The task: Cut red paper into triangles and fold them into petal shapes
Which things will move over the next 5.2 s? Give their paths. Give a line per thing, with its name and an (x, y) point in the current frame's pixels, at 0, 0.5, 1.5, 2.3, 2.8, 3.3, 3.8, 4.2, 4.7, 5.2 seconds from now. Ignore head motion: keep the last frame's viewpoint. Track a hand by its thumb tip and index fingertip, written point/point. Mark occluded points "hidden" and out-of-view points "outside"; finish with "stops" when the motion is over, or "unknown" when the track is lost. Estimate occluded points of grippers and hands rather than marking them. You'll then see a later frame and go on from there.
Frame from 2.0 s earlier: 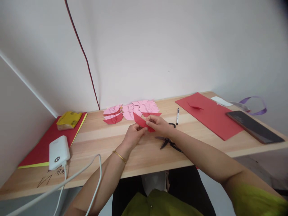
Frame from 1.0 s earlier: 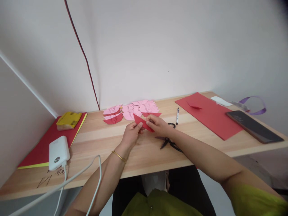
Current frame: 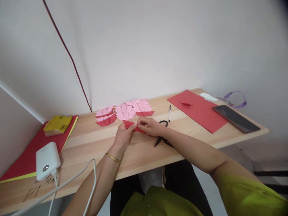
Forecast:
folded red paper petal: (132, 127) (134, 126) (133, 126) (136, 122) (138, 123) (137, 122) (138, 125) (136, 122) (137, 122) (139, 128)
left hand: (137, 124)/(136, 124) (138, 125)/(137, 124) (135, 123)/(133, 123) (139, 127)/(137, 129) (139, 126)/(136, 128) (138, 125)/(134, 130) (136, 125)/(133, 123) (136, 125)/(136, 122) (135, 124)/(137, 123) (137, 126)/(138, 126)

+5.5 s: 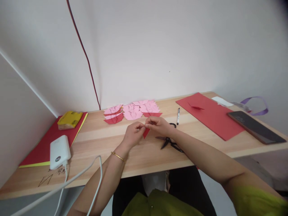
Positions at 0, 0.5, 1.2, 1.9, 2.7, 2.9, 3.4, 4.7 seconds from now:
folded red paper petal: (146, 131) (148, 131) (147, 129) (143, 124) (140, 119) (146, 122) (149, 121) (145, 121)
black scissors: (170, 141) (170, 141) (170, 141) (170, 140) (171, 134) stops
left hand: (145, 128)/(146, 130) (146, 129)/(145, 135) (147, 129)/(144, 129) (140, 121)/(138, 124) (141, 123)/(138, 123) (145, 125)/(142, 125) (145, 125)/(143, 127) (139, 120)/(143, 122)
right hand: (146, 125)/(148, 127) (147, 124)/(149, 126) (149, 127)/(150, 127) (161, 136)/(160, 130) (160, 123)/(161, 123) (147, 127)/(145, 123) (146, 125)/(145, 126) (148, 120)/(148, 125)

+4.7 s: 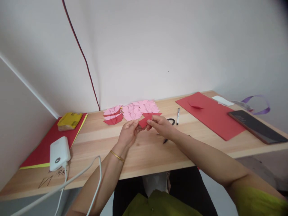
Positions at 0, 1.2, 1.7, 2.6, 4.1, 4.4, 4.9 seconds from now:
folded red paper petal: (144, 122) (145, 126) (147, 132) (150, 134) (148, 132) stops
left hand: (138, 121)/(142, 123) (142, 125)/(141, 127) (145, 130)/(143, 132) (145, 130)/(144, 132) (144, 127)/(143, 129) (143, 125)/(142, 129) (143, 128)/(145, 128)
right hand: (147, 121)/(148, 126) (146, 124)/(145, 125) (146, 129)/(148, 131) (146, 128)/(148, 133) (146, 125)/(149, 129) (146, 126)/(148, 126) (147, 126)/(147, 125)

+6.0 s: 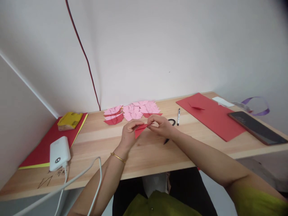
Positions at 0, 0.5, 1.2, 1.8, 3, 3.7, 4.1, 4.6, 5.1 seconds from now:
folded red paper petal: (140, 129) (139, 128) (144, 130) (142, 128) (143, 126) (146, 127) (146, 129) (146, 129) (145, 125)
left hand: (144, 128)/(144, 124) (145, 128)/(145, 126) (146, 133)/(147, 131) (147, 132)/(147, 129) (146, 127)/(146, 125) (147, 129)/(147, 129) (147, 129)/(146, 130) (146, 128)/(145, 129) (143, 125)/(144, 127)

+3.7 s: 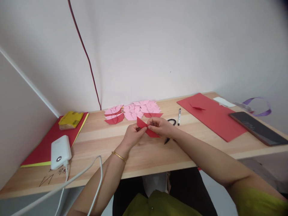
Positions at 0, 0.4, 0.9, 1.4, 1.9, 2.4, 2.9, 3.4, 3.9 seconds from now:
folded red paper petal: (146, 127) (147, 128) (147, 128) (146, 125) (146, 125) stops
left hand: (147, 128)/(148, 129) (147, 129)/(147, 129) (147, 128)/(146, 129) (144, 125)/(144, 127) (145, 126)/(144, 128) (145, 125)/(144, 125) (144, 123)/(145, 124) (145, 125)/(145, 127) (149, 128)/(147, 126)

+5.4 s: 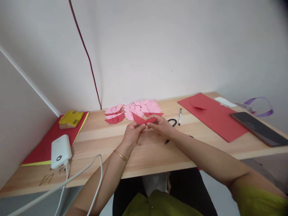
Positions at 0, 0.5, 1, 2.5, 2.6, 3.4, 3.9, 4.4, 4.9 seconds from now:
folded red paper petal: (144, 121) (145, 121) (148, 121) (149, 130) (148, 129) (151, 133) (148, 120) (148, 123) (147, 122)
left hand: (146, 125)/(144, 125) (146, 127)/(144, 131) (146, 126)/(145, 127) (145, 125)/(145, 127) (145, 124)/(144, 127) (149, 129)/(147, 131) (145, 125)/(144, 126) (148, 129)/(148, 131) (149, 128)/(147, 131)
right hand: (147, 124)/(147, 120) (147, 127)/(151, 128) (147, 125)/(150, 126) (149, 128)/(147, 127) (151, 122)/(147, 121) (148, 127)/(152, 130) (149, 126)/(149, 123) (152, 130)/(149, 127) (148, 127)/(149, 126)

